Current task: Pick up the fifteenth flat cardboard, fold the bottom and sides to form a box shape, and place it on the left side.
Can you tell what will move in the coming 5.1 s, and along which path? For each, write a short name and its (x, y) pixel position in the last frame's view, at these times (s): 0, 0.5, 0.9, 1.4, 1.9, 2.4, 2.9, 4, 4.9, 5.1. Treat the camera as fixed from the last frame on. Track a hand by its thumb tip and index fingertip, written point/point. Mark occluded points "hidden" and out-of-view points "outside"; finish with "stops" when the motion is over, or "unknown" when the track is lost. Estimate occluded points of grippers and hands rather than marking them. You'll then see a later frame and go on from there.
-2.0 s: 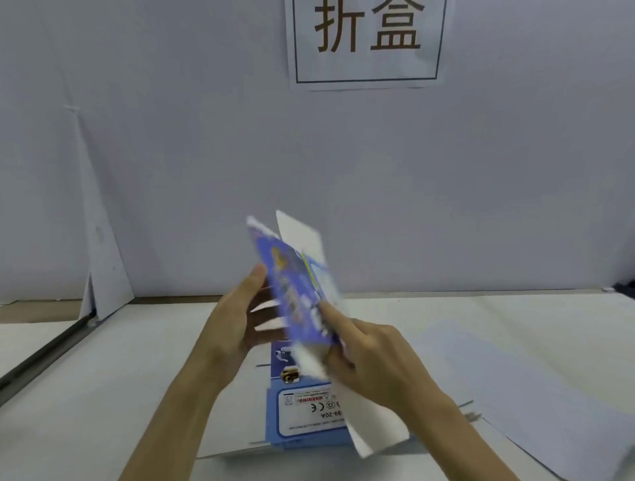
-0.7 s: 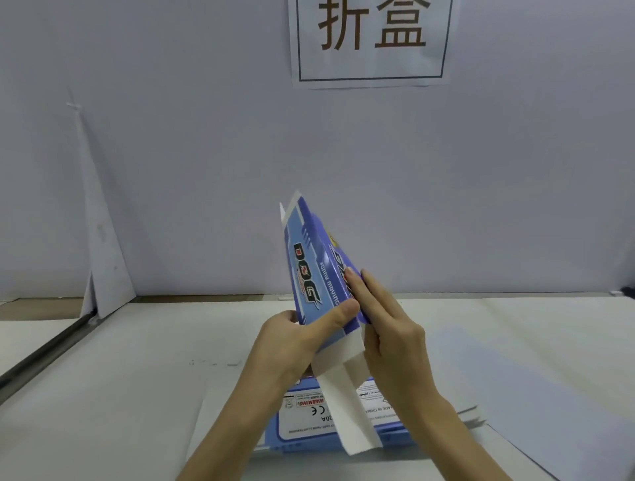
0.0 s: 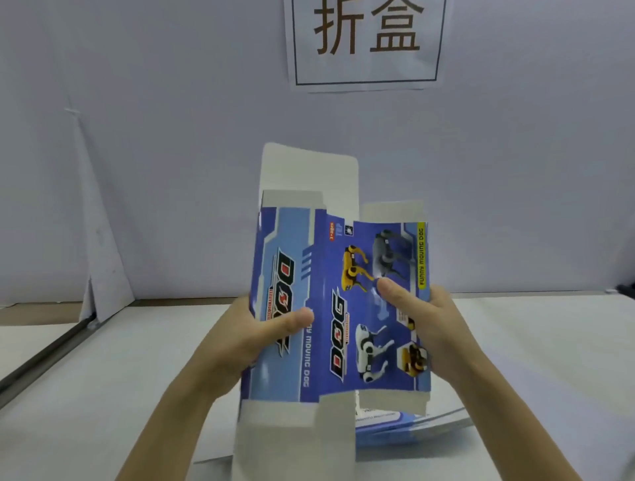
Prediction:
blue robot dog toy box: (335, 305) (345, 302) (345, 294) (330, 255) (349, 289) (335, 289) (347, 279) (330, 295) (307, 273) (315, 275)
left hand: (314, 320)/(305, 296) (301, 297)/(298, 292) (293, 291)/(290, 281) (324, 323)/(268, 244) (324, 351)/(306, 273) (316, 346)/(298, 261) (323, 283)/(314, 236) (272, 277)/(265, 273) (339, 345)/(277, 224) (342, 345)/(275, 223)
right hand: (380, 279)/(372, 295) (388, 283)/(379, 282) (390, 277)/(383, 271) (390, 271)/(362, 264) (442, 247)/(372, 247) (385, 280)/(370, 284) (394, 280)/(395, 304) (374, 286)/(375, 312) (369, 271)/(366, 274) (448, 237)/(433, 239)

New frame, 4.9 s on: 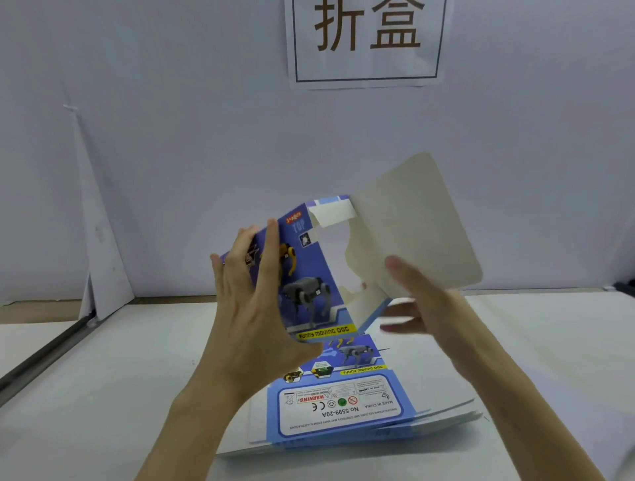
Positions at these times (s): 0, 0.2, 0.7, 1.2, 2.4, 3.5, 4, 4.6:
blue robot dog toy box: (310, 270) (317, 271) (321, 274) (299, 287) (288, 298) (291, 286) (292, 309) (311, 297)
left hand: (341, 341)/(279, 220) (344, 341)/(278, 220) (342, 347)/(289, 216) (343, 353)/(305, 234) (358, 345)/(319, 238) (348, 334)/(304, 221) (339, 371)/(335, 264) (308, 306)/(283, 271)
right hand: (371, 268)/(368, 270) (449, 234)/(435, 236) (417, 254)/(408, 244) (457, 231)/(421, 215) (367, 267)/(362, 228) (353, 313)/(366, 219) (340, 299)/(368, 238) (378, 307)/(370, 280)

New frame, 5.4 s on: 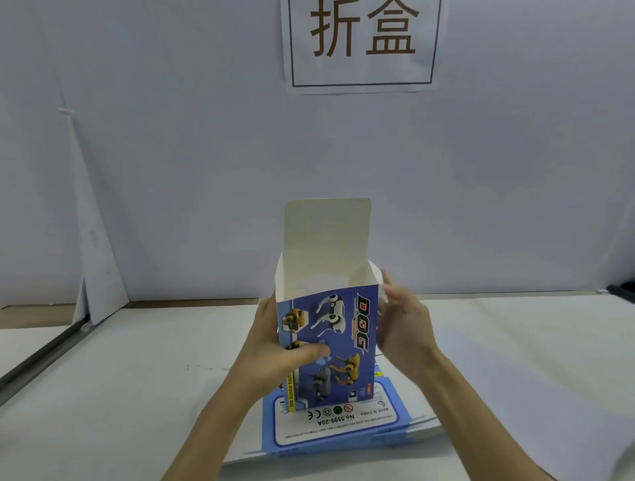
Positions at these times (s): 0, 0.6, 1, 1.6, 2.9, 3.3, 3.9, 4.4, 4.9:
blue robot dog toy box: (327, 339) (329, 339) (328, 340) (338, 358) (339, 361) (340, 358) (319, 279) (323, 276) (319, 278)
left hand: (329, 348)/(306, 301) (325, 321)/(258, 248) (272, 310)/(264, 266) (325, 368)/(307, 319) (325, 374)/(306, 331) (324, 370)/(309, 328) (308, 312)/(303, 301) (290, 277)/(304, 284) (290, 281)/(300, 286)
right hand: (375, 287)/(366, 267) (373, 294)/(372, 260) (368, 300)/(370, 263) (386, 244)/(391, 216) (328, 200)/(340, 218) (326, 219)/(324, 215) (410, 235)/(419, 204) (369, 285)/(375, 232) (350, 293)/(370, 235)

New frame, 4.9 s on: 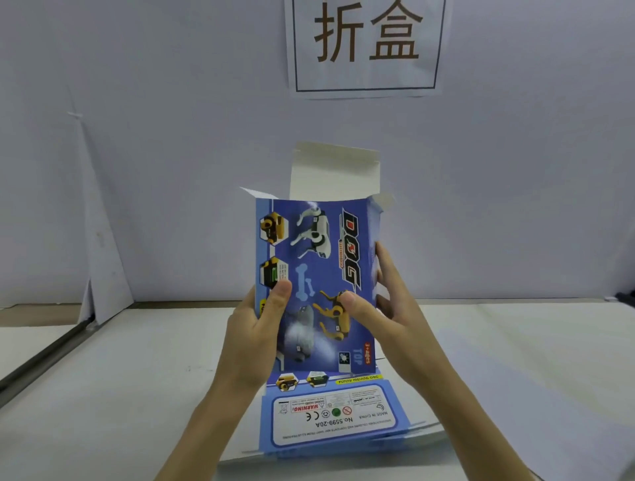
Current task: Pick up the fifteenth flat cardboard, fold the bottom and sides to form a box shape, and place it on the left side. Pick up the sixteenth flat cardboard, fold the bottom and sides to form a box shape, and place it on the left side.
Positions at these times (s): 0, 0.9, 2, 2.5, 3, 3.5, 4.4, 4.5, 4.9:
blue robot dog toy box: (329, 387) (329, 387) (329, 387) (329, 387) (329, 387) (328, 407) (304, 245) (325, 266) (321, 284)
left hand: (289, 285)/(299, 290) (296, 297)/(292, 276) (335, 436)/(342, 394) (325, 478)/(330, 433) (327, 478)/(334, 436) (344, 471)/(345, 416) (258, 238)/(260, 221) (264, 252)/(255, 214) (279, 272)/(247, 232)
right hand: (348, 297)/(369, 239) (331, 308)/(359, 247) (332, 378)/(321, 367) (341, 384)/(330, 387) (337, 387)/(331, 392) (347, 452)/(337, 421) (414, 237)/(431, 207) (380, 256)/(389, 236) (355, 275)/(373, 252)

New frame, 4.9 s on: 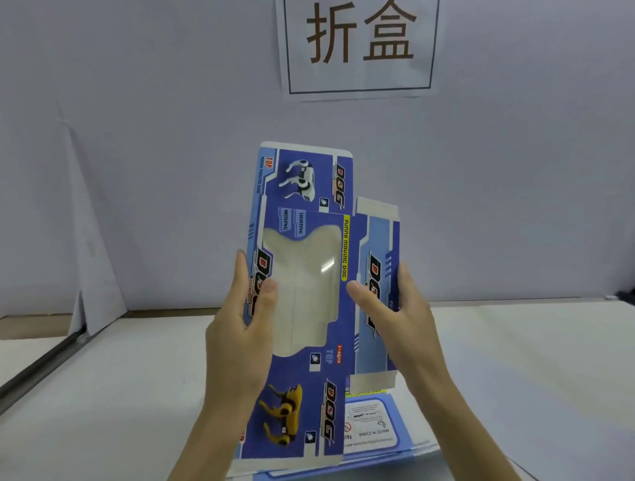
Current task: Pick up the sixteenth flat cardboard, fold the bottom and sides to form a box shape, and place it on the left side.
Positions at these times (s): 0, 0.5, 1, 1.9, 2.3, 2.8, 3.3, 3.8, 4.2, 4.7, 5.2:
blue robot dog toy box: (317, 293) (335, 301) (323, 284) (308, 293) (326, 288) (336, 299) (334, 281) (344, 304) (320, 313) (325, 282) (288, 303)
left hand: (272, 282)/(239, 240) (281, 308)/(259, 278) (350, 313)/(287, 239) (330, 311)/(261, 235) (336, 361)/(289, 264) (334, 363)/(299, 277) (339, 355)/(277, 241) (326, 303)/(318, 274) (257, 292)/(257, 312) (327, 324)/(248, 220) (331, 371)/(279, 242)
right hand: (353, 283)/(371, 257) (356, 294)/(352, 289) (325, 304)/(324, 274) (349, 291)/(349, 267) (420, 248)/(358, 258) (381, 286)/(358, 279) (401, 284)/(401, 310) (393, 278)/(407, 322) (363, 293)/(372, 323) (371, 299)/(368, 296) (423, 250)/(408, 264)

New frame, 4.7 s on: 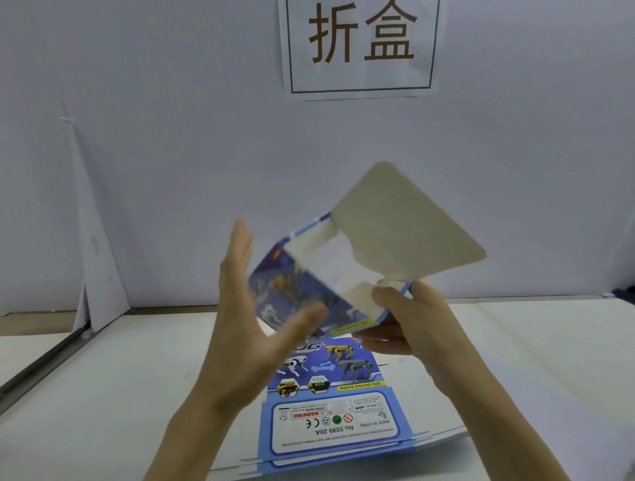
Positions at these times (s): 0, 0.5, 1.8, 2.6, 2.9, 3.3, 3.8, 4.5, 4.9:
blue robot dog toy box: (327, 278) (292, 297) (290, 304) (291, 317) (290, 316) (286, 307) (283, 310) (286, 315) (287, 316)
left hand: (332, 315)/(254, 216) (334, 362)/(285, 237) (347, 360)/(302, 240) (344, 373)/(316, 252) (347, 377)/(323, 254) (340, 364)/(303, 244) (348, 357)/(307, 247) (359, 370)/(323, 246) (353, 375)/(329, 253)
right hand: (372, 293)/(370, 291) (424, 246)/(409, 260) (433, 250)/(426, 229) (441, 266)/(390, 259) (409, 276)/(398, 281) (410, 263)/(388, 277) (374, 274)/(362, 237) (339, 316)/(354, 231) (336, 325)/(359, 227)

